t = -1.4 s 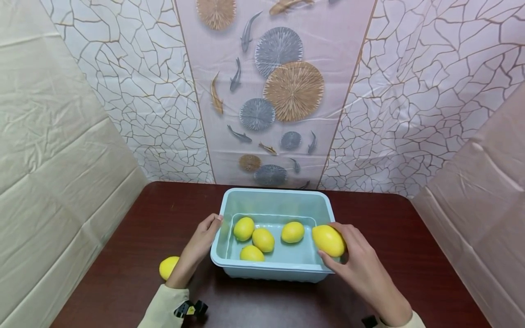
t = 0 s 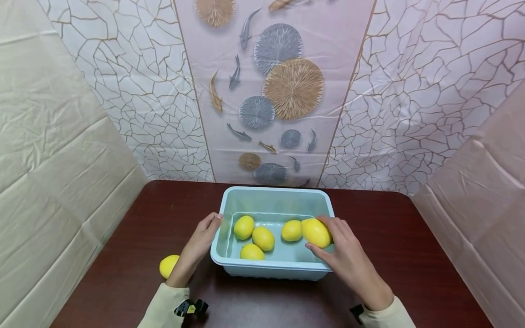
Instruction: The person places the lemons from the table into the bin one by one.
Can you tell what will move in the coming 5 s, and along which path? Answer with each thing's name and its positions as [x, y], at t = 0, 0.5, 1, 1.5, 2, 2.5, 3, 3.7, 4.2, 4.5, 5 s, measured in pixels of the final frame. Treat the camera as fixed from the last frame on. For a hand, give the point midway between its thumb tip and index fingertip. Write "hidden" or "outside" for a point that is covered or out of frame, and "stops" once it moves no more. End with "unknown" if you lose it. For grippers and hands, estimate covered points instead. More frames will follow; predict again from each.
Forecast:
yellow lemon: [316, 232] [316, 231] [315, 231] [310, 246] [300, 257] stops
left hand: [228, 219] [228, 219] [229, 219] [229, 218] [229, 218] [229, 218] [229, 218] [228, 218] [221, 218] [213, 225] [197, 238]
right hand: [316, 231] [315, 231] [314, 230] [314, 230] [319, 226] [331, 218] [338, 213] [333, 221] stops

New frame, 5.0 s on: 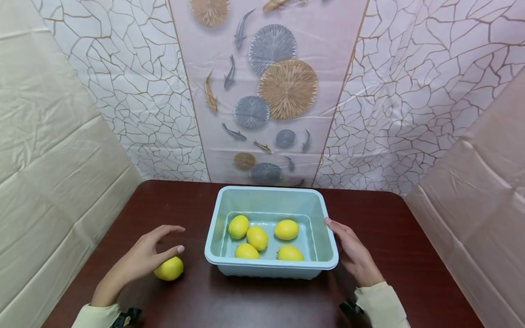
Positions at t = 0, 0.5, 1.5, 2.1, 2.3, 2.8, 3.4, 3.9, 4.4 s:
yellow lemon: [169, 268] [169, 267] [170, 269] [173, 255] [176, 246] [182, 237] [190, 228] [197, 230] [200, 228]
left hand: [191, 238] [184, 263] [186, 269] [190, 251] [192, 243] [193, 230] [200, 222] [208, 226] [212, 226]

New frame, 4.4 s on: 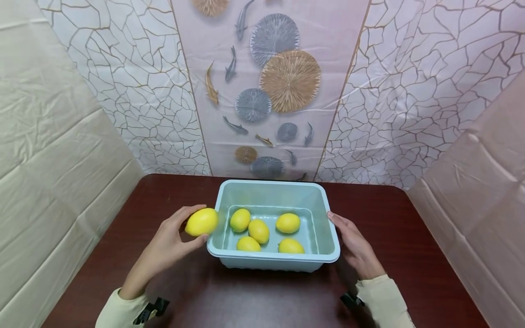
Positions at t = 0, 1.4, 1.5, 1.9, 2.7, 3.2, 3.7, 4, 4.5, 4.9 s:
yellow lemon: [202, 222] [240, 212] [242, 212] [246, 213] [256, 213] [263, 215] [269, 219] [271, 242] stops
left hand: [214, 220] [248, 212] [250, 213] [257, 214] [269, 214] [274, 219] [276, 218] [274, 212] [264, 203] [251, 204]

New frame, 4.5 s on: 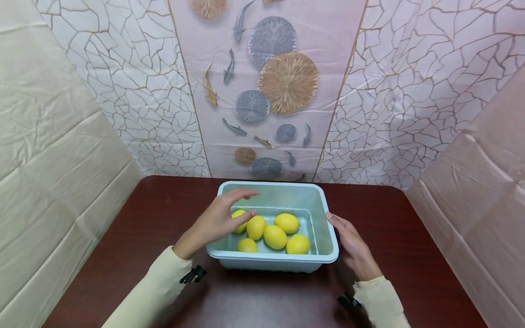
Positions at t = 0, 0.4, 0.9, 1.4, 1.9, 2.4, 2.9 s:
yellow lemon: [298, 244] [298, 244] [298, 244] [298, 244] [298, 244] [285, 241] hidden
yellow lemon: [275, 237] [275, 237] [275, 237] [275, 237] [275, 237] [262, 240] hidden
left hand: [263, 204] [250, 205] [229, 208] [224, 209] [224, 208] [222, 202] unknown

